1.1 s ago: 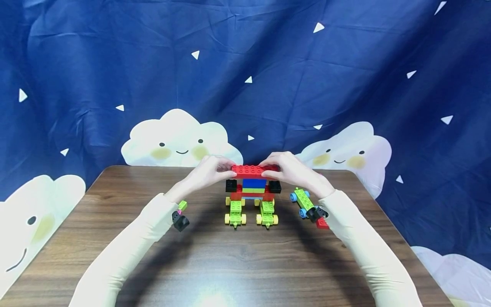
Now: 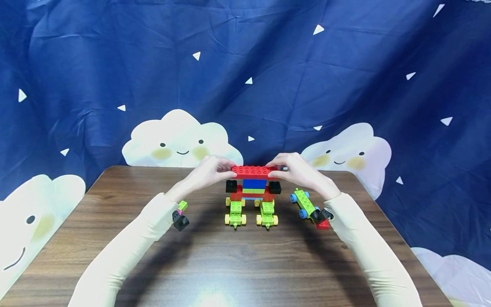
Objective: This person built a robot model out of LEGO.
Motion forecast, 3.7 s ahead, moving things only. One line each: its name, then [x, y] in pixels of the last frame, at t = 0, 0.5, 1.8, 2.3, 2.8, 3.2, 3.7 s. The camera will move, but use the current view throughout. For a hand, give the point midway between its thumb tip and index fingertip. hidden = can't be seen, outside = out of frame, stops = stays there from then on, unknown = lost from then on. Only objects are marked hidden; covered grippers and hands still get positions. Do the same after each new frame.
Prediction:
red 2x4 brick: hidden hidden [161, 213] [159, 215] [159, 217] [167, 195] [212, 165]
left hand: [242, 171] [239, 171] [168, 201] [163, 212] [159, 214] [165, 196] [209, 165]

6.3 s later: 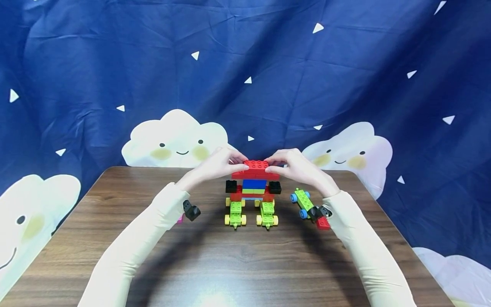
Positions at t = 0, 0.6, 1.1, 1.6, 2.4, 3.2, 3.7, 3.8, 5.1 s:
pink 2x2 brick: hidden hidden hidden hidden hidden [168, 203] [168, 203] [168, 203] [180, 181]
left hand: [254, 165] [253, 166] [253, 165] [254, 166] [251, 165] [200, 173] [175, 194] [174, 197] [187, 183]

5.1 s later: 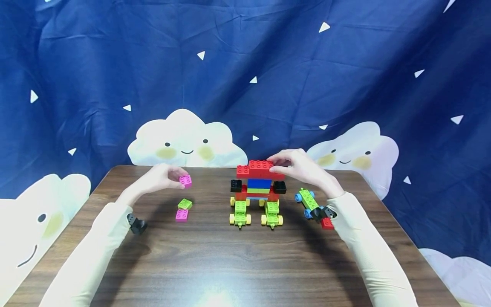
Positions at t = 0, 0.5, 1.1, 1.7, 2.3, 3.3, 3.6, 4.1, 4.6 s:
pink 2x2 brick: [186, 181] [210, 168] [232, 165] [236, 165] stops
left hand: [192, 182] [217, 168] [238, 165] [242, 166] stops

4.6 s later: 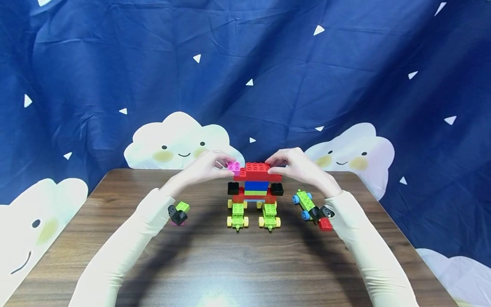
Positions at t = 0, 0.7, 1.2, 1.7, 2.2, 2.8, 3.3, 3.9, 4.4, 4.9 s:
pink 2x2 brick: [178, 220] [178, 220] [178, 220] [180, 220] [186, 210] [204, 171] [219, 162] [225, 162] stops
left hand: [240, 168] [209, 185] [181, 211] [184, 221] [190, 211] [208, 173] [223, 163] [230, 165] stops
right hand: [272, 168] [273, 167] [273, 167] [273, 168] [273, 167] [272, 168] [264, 166] [245, 168] stops

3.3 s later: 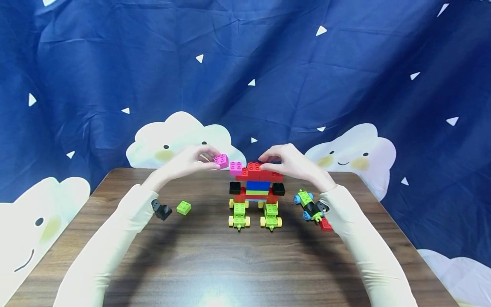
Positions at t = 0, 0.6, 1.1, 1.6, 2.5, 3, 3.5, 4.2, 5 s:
left hand: [226, 163] [232, 165] [233, 165] [236, 164] stops
right hand: [266, 165] [247, 168] [246, 169] [246, 169] [246, 169] [246, 169] [246, 169] [246, 169] [260, 161]

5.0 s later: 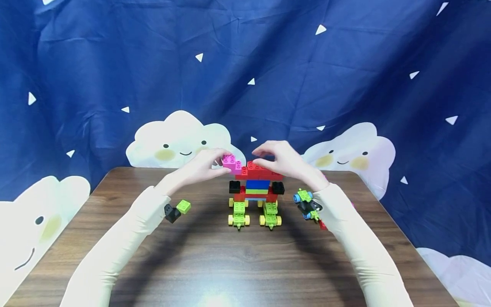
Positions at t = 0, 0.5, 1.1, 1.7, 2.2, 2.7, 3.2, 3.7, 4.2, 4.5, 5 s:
pink 2x2 brick: [349, 208] [349, 208] [349, 208] [348, 207] [340, 196] [324, 180] [304, 168] [291, 166] [285, 166] stops
right hand: [260, 160] [305, 160] [350, 196] [353, 208] [345, 196] [328, 181] [310, 167] [296, 167] [290, 167] stops

